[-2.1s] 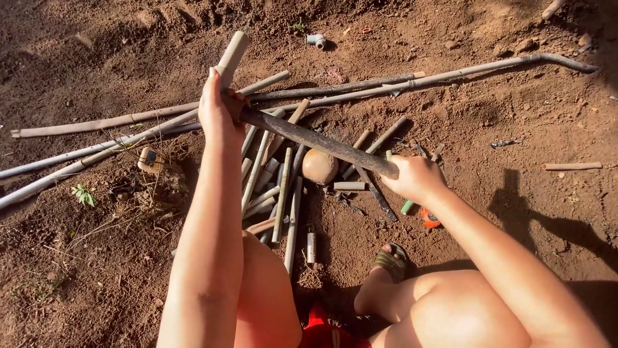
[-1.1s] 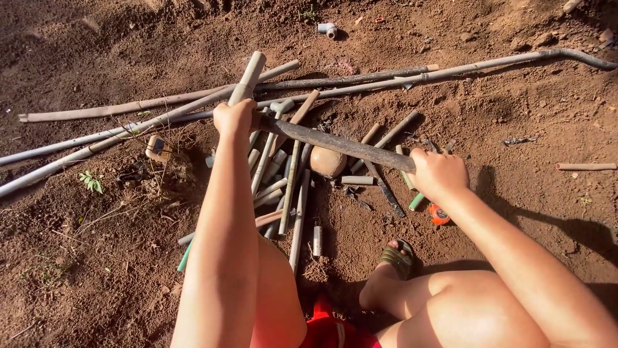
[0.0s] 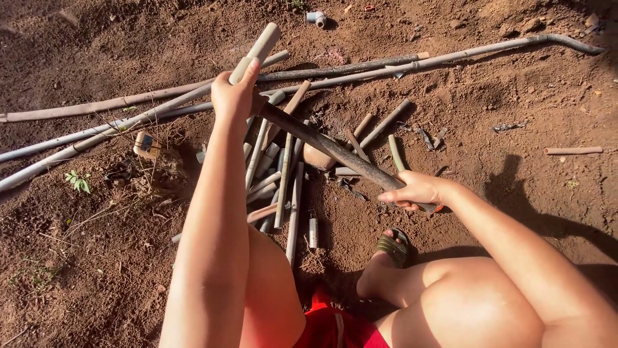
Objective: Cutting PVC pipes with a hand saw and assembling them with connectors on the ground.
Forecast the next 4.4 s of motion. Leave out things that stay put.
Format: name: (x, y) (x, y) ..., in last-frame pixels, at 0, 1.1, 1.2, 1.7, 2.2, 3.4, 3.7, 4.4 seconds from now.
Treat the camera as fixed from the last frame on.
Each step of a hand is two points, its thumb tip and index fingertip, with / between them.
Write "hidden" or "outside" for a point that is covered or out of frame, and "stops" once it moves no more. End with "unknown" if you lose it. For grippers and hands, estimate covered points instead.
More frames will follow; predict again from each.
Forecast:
dark pipe with light elbow and stub: (323, 144) (314, 144) (313, 144) (312, 143) (305, 148) (317, 147) (321, 155) (318, 152)
left hand: (256, 63)/(242, 75) (241, 62)/(232, 78) (240, 61)/(232, 78) (237, 65)/(228, 80) (237, 83)/(224, 101) (235, 116)/(233, 123) (234, 115)/(216, 135) (232, 120)/(220, 125)
right hand: (383, 199)/(396, 199) (381, 191)/(387, 193) (382, 190)/(386, 191) (380, 184)/(387, 184) (376, 183)/(381, 179) (390, 162)/(398, 156) (409, 153)/(412, 139) (433, 159)/(430, 153)

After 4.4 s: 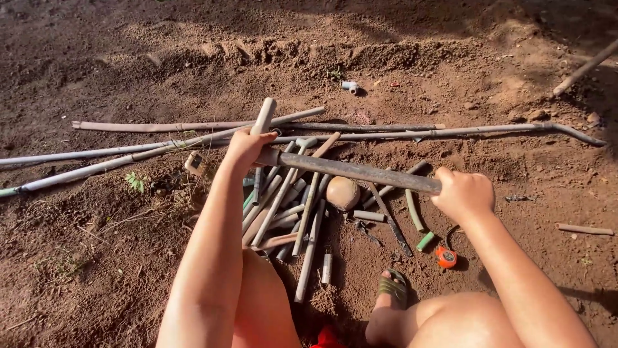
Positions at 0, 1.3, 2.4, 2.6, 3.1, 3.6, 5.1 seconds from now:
dark pipe with light elbow and stub: (343, 169) (335, 173) (195, 176) (194, 186) (155, 225) (138, 223) (385, 145)
left hand: (275, 133)/(263, 136) (264, 136)/(254, 139) (158, 164)/(161, 174) (128, 188)/(135, 200) (67, 213)/(80, 215) (28, 221)/(46, 224) (220, 255)/(207, 257)
right hand: (442, 188)/(440, 182) (420, 191)/(422, 179) (359, 185)/(361, 169) (349, 192)/(352, 179) (350, 198)/(353, 184) (358, 200)/(364, 188) (371, 170)/(377, 175)

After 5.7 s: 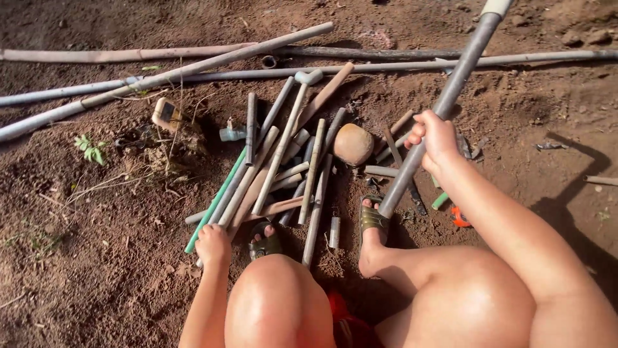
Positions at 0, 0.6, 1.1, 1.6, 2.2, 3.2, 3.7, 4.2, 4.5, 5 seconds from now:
dark pipe with light elbow and stub: (452, 89) (538, 89) (583, 128) (582, 129) (565, 130) (533, 114) (611, 108) outside outside outside
thick pale grey pipe: (239, 191) (274, 155) (303, 195) (311, 194) (287, 174) (280, 172) stops
short dark grey pipe: (251, 128) (251, 128) (251, 128) (251, 128) (251, 128) (252, 127) (263, 24) (344, 106) (354, 110) (353, 110)
left hand: (222, 233)/(211, 231) (197, 211)/(179, 220) (194, 231)/(179, 218) (207, 229)/(192, 223) (241, 214)/(222, 222) (258, 158)/(252, 165) (377, 91)/(363, 73) (483, 137)/(452, 110) (478, 137)/(447, 114) (480, 137)/(455, 114)
right hand: (418, 118)/(420, 110) (504, 85)/(508, 91) (574, 109)/(575, 113) (572, 109)/(571, 120) (547, 119)/(550, 130) (506, 114)/(512, 119) (602, 85)/(594, 103) outside outside outside

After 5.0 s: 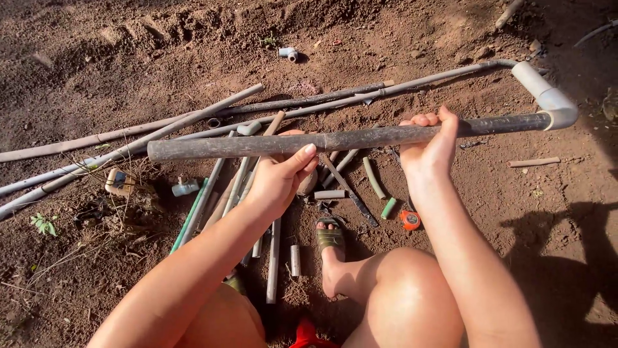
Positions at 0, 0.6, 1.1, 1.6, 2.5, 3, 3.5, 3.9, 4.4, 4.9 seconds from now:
dark pipe with light elbow and stub: (452, 130) (448, 130) (444, 133) (454, 135) (417, 167) (414, 164) (412, 161) (410, 145) (417, 140) (434, 143)
short dark grey pipe: (235, 147) (236, 145) (235, 141) (203, 109) (196, 234) (190, 231) stops
long slim blue-grey pipe: (206, 195) (206, 195) (206, 195) (206, 195) (206, 195) (206, 195) (169, 216) (170, 209) (173, 146) (215, 86)
left hand: (310, 145)/(302, 134) (309, 145)/(305, 139) (310, 149)/(304, 135) (256, 172)/(248, 166) (210, 268)/(199, 267) (164, 288)/(152, 299) (171, 292)/(156, 306) (180, 283)/(169, 304) (174, 215)/(182, 239) (269, 114)/(276, 138)
right hand: (440, 108)/(440, 120) (443, 107)/(438, 121) (451, 109)/(437, 123) (454, 110)/(446, 123) (427, 142)/(427, 147) unknown

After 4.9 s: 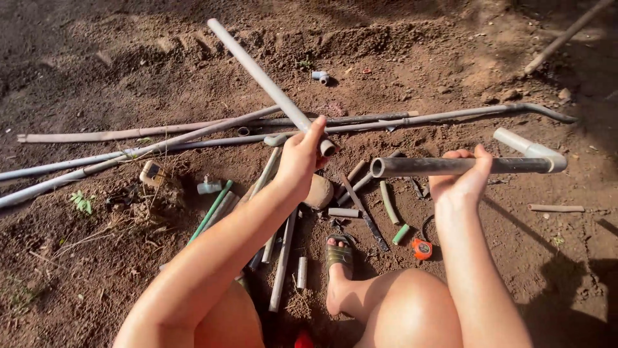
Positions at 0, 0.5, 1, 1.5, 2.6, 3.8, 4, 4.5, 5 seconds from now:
dark pipe with light elbow and stub: (478, 166) (479, 162) (479, 160) (473, 160) (480, 169) (456, 168) (458, 169) (452, 158) (470, 158)
thick pale grey pipe: (257, 216) (257, 216) (257, 216) (257, 216) (257, 216) (271, 213) (270, 224) (259, 130) (191, 114)
long slim blue-grey pipe: (270, 87) (194, 132) (196, 127) (198, 127) (210, 126) (253, 186) stops
left hand: (322, 118)/(323, 142) (348, 138)/(347, 140) (355, 143)/(350, 138) (362, 144)/(354, 138) (181, 212)/(180, 212) (243, 258)/(238, 255) (257, 264)/(251, 260) (272, 150)/(273, 164) (295, 119)/(294, 120)
right hand: (482, 146)/(474, 159) (485, 139)/(475, 149) (493, 136)/(475, 147) (490, 136)/(466, 146) (489, 149)/(477, 151) (461, 149)/(453, 156) (463, 149)/(457, 154) (462, 138)/(455, 148) (492, 139)/(464, 143)

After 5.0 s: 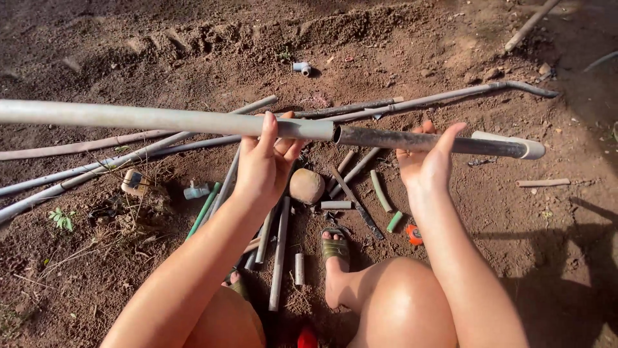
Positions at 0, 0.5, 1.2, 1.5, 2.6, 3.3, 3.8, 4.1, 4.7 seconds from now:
dark pipe with light elbow and stub: (444, 144) (449, 142) (449, 141) (452, 139) (456, 138) (456, 137) (454, 144) (427, 152) (355, 180)
thick pale grey pipe: (159, 119) (176, 126) (191, 128) (189, 128) (191, 123) (200, 127) (210, 99) (231, 185) (233, 207)
left hand: (266, 116)/(266, 118) (272, 124)/(270, 123) (271, 126)/(272, 122) (270, 126)/(272, 123) (272, 124)/(272, 118) (273, 128)/(271, 126) (243, 165)/(239, 169) (223, 230)/(214, 245) (275, 211)/(280, 219)
right hand: (462, 123)/(437, 129) (470, 119)/(443, 123) (472, 118)/(445, 124) (473, 117)/(447, 123) (474, 115)/(450, 122) (471, 114)/(449, 121) (453, 124)/(438, 131) (423, 138)/(417, 144) (345, 168)/(348, 181)

